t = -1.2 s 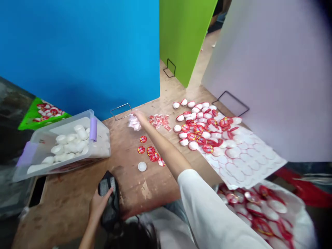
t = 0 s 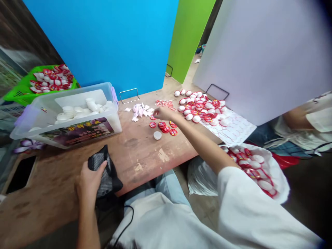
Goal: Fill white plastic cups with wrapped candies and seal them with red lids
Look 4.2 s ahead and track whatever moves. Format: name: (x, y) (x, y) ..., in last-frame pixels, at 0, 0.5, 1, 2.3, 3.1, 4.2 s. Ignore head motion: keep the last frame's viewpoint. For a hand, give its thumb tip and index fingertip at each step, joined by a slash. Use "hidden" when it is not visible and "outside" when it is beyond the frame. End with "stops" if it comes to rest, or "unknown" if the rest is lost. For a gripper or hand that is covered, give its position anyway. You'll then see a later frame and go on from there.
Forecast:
black mesh pouch: (104, 174) (69, 186) (25, 201) stops
white plastic cup: (157, 135) (157, 137) (145, 144) (128, 149) (145, 151) (150, 153)
red round lid: (173, 131) (173, 131) (173, 131) (173, 131) (173, 131) (151, 157)
right hand: (156, 116)/(154, 117) (156, 142)/(153, 134) (142, 148)/(142, 138) (135, 117)/(132, 116) (149, 144)/(149, 143) (157, 153)/(157, 143)

